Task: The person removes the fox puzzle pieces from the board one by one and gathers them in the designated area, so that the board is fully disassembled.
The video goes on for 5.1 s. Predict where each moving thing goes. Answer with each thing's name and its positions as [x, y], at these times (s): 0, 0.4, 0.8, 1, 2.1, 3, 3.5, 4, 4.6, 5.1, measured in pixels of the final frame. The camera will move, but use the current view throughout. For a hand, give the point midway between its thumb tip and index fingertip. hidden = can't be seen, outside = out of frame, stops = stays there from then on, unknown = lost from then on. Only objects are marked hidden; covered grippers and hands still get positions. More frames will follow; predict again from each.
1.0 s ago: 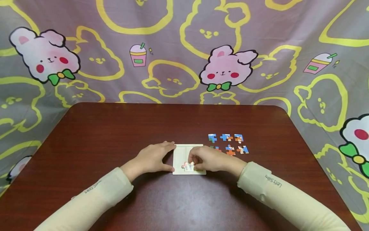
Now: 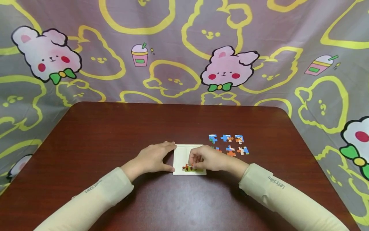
green puzzle piece with fox legs: [189, 167] [190, 167] [194, 167] [196, 167] [216, 163] [233, 164] stops
right hand: [192, 167] [192, 165] [197, 165] [199, 165] [219, 160] [235, 162] [237, 163] [239, 160] [218, 159] [201, 162]

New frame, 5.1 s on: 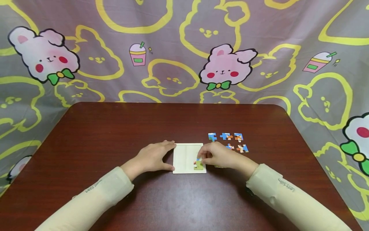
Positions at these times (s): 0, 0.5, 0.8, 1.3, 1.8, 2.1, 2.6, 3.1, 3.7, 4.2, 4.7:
green corner puzzle piece with blue tab: [199, 165] [198, 165] [198, 165] [198, 165] [198, 166] [198, 165] [204, 163] [213, 159] [229, 155] [244, 156] [249, 159]
right hand: [200, 161] [198, 163] [199, 164] [199, 163] [199, 162] [199, 161] [205, 159] [213, 155] [230, 150] [243, 151] [249, 154]

